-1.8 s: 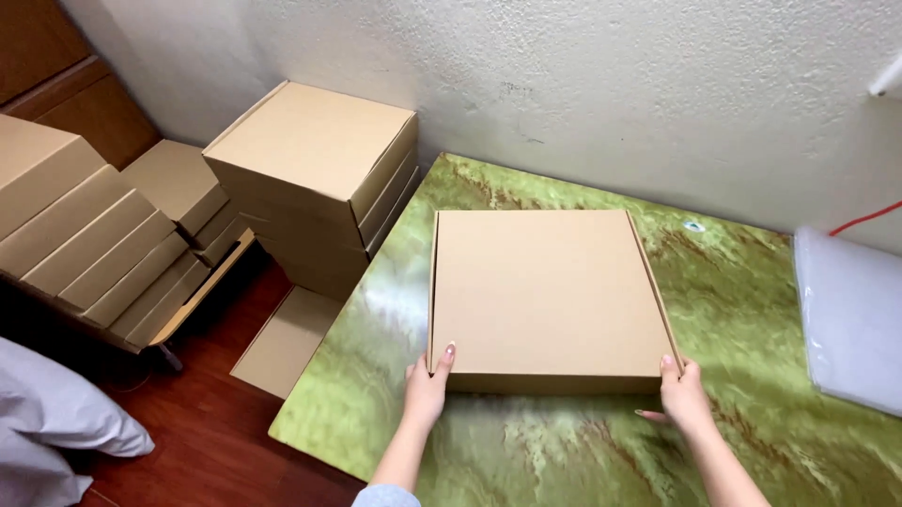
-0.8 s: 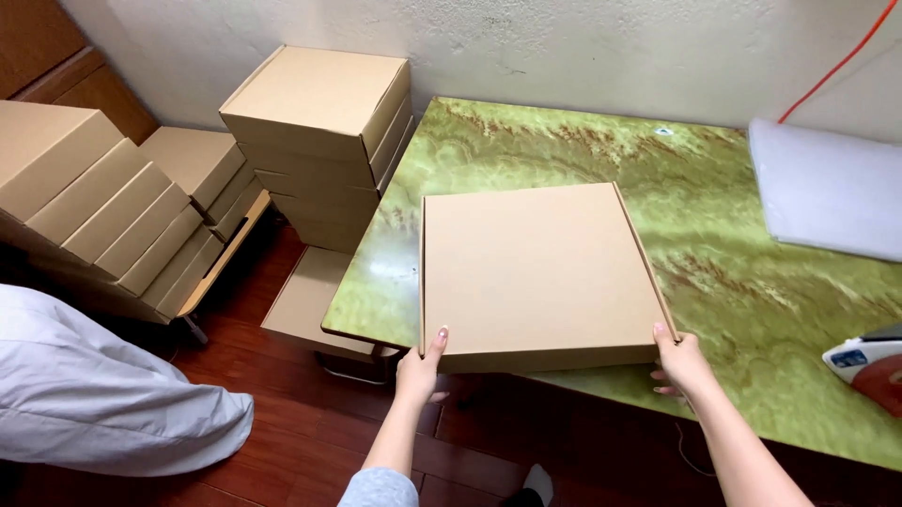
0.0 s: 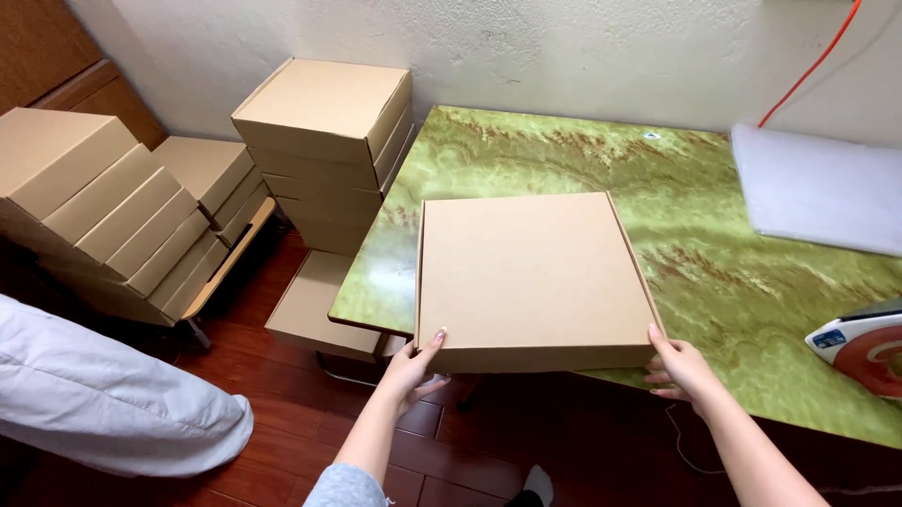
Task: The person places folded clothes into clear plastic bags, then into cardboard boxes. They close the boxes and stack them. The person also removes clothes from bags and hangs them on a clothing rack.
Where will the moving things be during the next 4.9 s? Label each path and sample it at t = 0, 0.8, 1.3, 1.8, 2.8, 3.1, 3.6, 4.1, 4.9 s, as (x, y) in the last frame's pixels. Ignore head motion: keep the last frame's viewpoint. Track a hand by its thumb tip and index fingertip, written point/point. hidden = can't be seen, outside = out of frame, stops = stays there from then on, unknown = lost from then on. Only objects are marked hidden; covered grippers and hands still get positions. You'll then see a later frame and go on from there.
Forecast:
cardboard box with hinged lid: (530, 280) (532, 289) (527, 292) (527, 290) (530, 280) (537, 244) (539, 142) (529, 163) (541, 141)
left hand: (451, 325)/(423, 341) (437, 346)/(407, 338) (435, 351)/(415, 335) (425, 318)/(413, 335) (369, 239)/(365, 223) (367, 175)/(376, 169) (407, 139)/(417, 154) (418, 166)/(422, 185) (451, 169)/(445, 172)
right hand: (648, 323)/(666, 345) (649, 355)/(665, 337) (650, 358)/(658, 341) (660, 350)/(656, 340) (724, 236)/(707, 226) (733, 172)/(711, 161) (670, 81)/(667, 65) (625, 162)/(623, 165) (640, 158)/(636, 166)

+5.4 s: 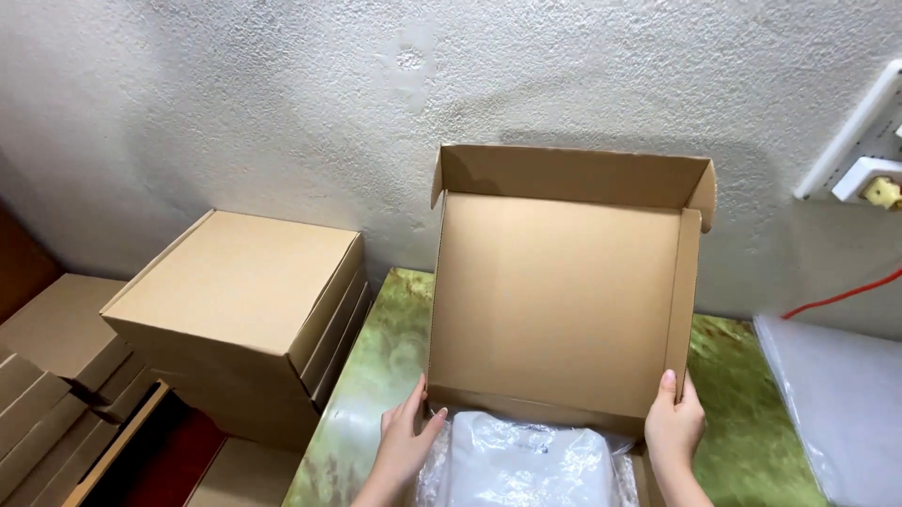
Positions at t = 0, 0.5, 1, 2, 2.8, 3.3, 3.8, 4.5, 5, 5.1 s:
cardboard box with hinged lid: (557, 359) (551, 350) (549, 381) stops
clear plastic zip bag: (527, 462) (527, 462) (535, 458) (550, 464) (550, 407) (543, 409) (546, 418) (548, 433) (569, 431) (575, 443)
white T-shirt: (528, 462) (528, 462) (534, 446) (553, 468) (541, 484) (531, 472) (535, 476) (537, 476) outside outside
left hand: (441, 411)/(419, 375) (463, 390)/(422, 361) (462, 437)/(439, 419) (449, 400)/(480, 442) (430, 303)/(423, 307) (438, 326)/(441, 301) (425, 346)/(427, 312) (490, 398)/(472, 376) (486, 325)/(488, 350) (495, 334)/(500, 355)
right hand: (672, 375)/(672, 366) (660, 343)/(680, 319) (623, 437)/(639, 405) (649, 421)/(602, 431) (733, 340)/(720, 336) (711, 339)/(701, 325) (715, 340)/(708, 327) (717, 364)/(707, 357) (822, 342)/(812, 327) (853, 350)/(857, 303)

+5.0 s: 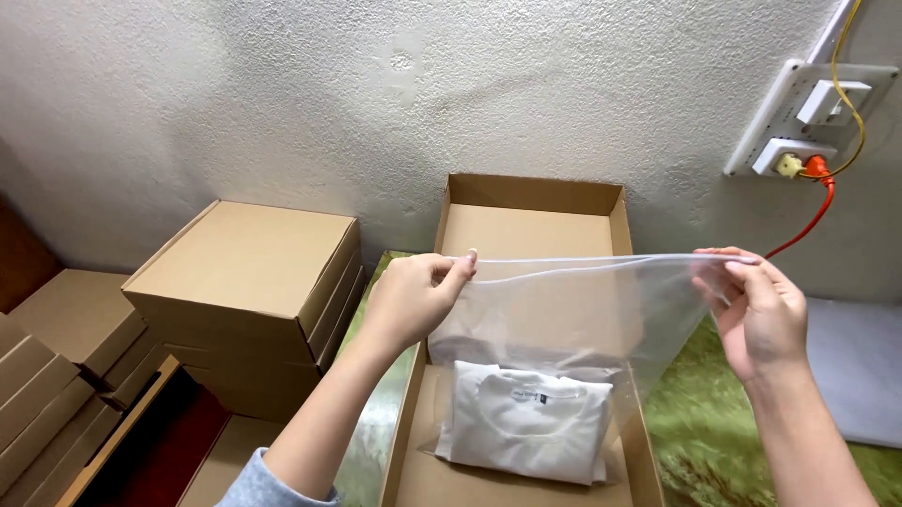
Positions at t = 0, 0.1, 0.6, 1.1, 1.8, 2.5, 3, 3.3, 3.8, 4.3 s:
clear plastic zip bag: (543, 359) (547, 365) (543, 394) (555, 413) (536, 429) (539, 426) (537, 441) (557, 413) (579, 384) (591, 396)
white T-shirt: (526, 422) (526, 430) (520, 451) (517, 473) (495, 450) (501, 445) (496, 460) (478, 428) (471, 371) (496, 369)
left hand: (473, 258)/(474, 285) (479, 261)/(484, 285) (479, 294)/(481, 291) (466, 342)/(479, 296) (451, 391)/(482, 338) (447, 450)/(448, 390) (478, 403)/(483, 364) (451, 358)/(452, 328) (377, 329)/(388, 327) (418, 332)/(419, 354)
right hand: (729, 269)/(721, 258) (746, 269)/(746, 233) (606, 292)/(581, 314) (573, 392)/(560, 390) (470, 422)/(470, 404) (477, 400)/(476, 370) (475, 407)/(473, 405) (482, 388)/(479, 398) (512, 340)/(508, 326) (540, 318)/(537, 332)

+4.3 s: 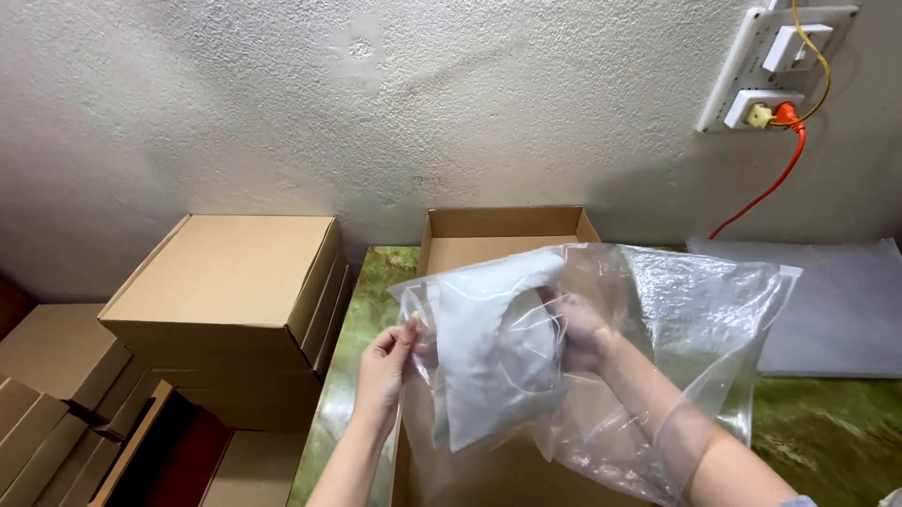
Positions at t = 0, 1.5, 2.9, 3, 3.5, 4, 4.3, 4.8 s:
clear plastic zip bag: (592, 363) (483, 392) outside hidden hidden hidden hidden hidden
white T-shirt: (496, 349) (619, 224) outside outside hidden hidden hidden hidden
left hand: (414, 322)/(418, 345) (364, 342)/(327, 347) unknown
right hand: (534, 294)/(532, 308) (687, 176)/(671, 185) outside outside unknown

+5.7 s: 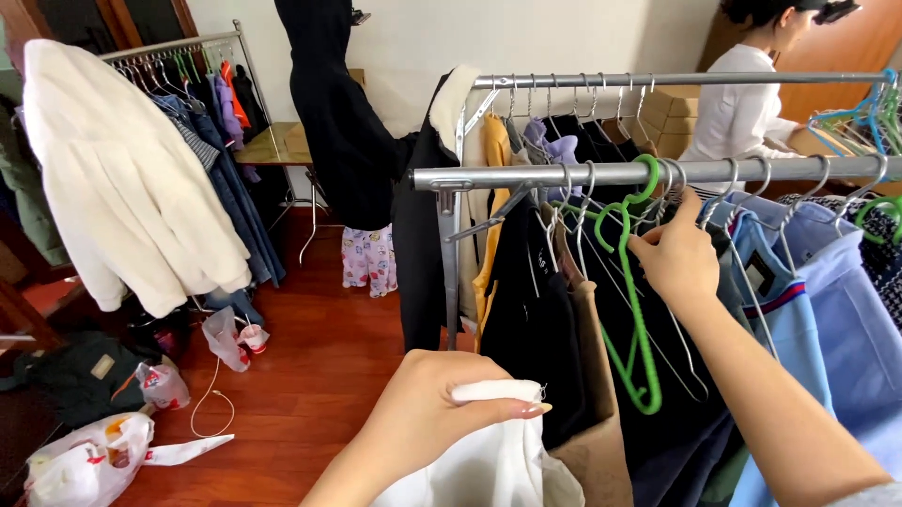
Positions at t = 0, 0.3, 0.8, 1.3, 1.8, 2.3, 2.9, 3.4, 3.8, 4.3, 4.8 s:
white T-shirt: (486, 462) (475, 462) (464, 473) (517, 502) outside outside (526, 494) outside outside (518, 499) outside
silver wire hanger: (648, 289) (631, 288) (646, 289) (758, 347) outside (616, 348) (637, 379) (599, 394) (544, 408) (536, 391) (557, 389)
left hand: (535, 408)/(513, 417) (517, 406)/(497, 415) (509, 409)/(500, 404) (563, 403)/(563, 400) (621, 447)/(618, 442) (576, 452)/(561, 461) (441, 365)/(394, 420) (470, 410)/(466, 403) (506, 404)/(501, 412) (461, 375)/(471, 377) (471, 385)/(476, 384)
right hand: (637, 243)/(687, 194) (632, 245)/(664, 216) (652, 229)/(651, 210) (809, 286)/(779, 300) (867, 320)/outside (627, 337)/(659, 376) (682, 355)/(670, 390) (630, 349)/(627, 364) (563, 357)/(579, 391) (651, 433)/(639, 416) (664, 409)/(689, 434)

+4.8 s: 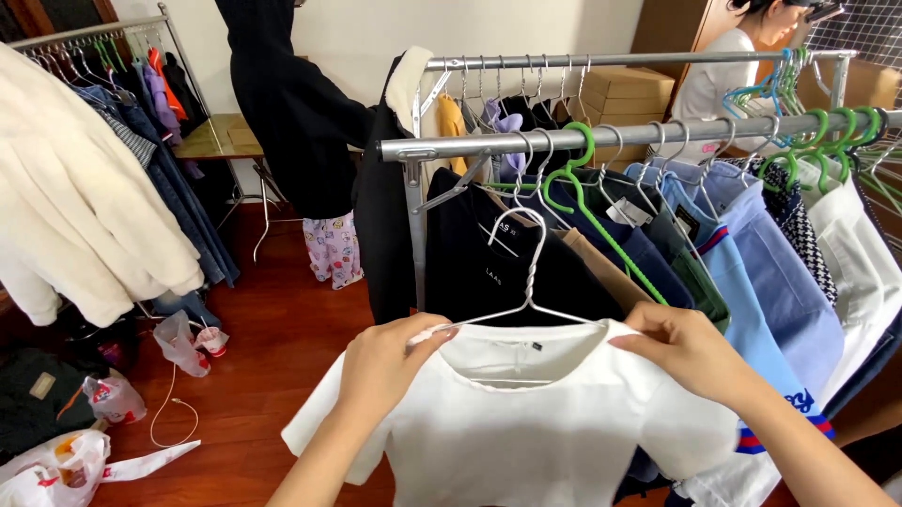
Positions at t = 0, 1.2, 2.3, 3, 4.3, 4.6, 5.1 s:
white T-shirt: (514, 430) (558, 387) (534, 343) (522, 310) (522, 310) (522, 310) hidden
silver wire hanger: (524, 331) (540, 266) (543, 223) (522, 214) (522, 214) hidden hidden
left hand: (449, 333)/(453, 334) (430, 302)/(438, 288) (434, 315)/(444, 303) (438, 319)/(447, 309) (656, 354)/(676, 345) (873, 493)/outside outside
right hand: (615, 339)/(635, 356) (601, 298)/(597, 307) (577, 255)/(573, 258) (576, 245)/(585, 227) (713, 384)/(700, 341) outside outside

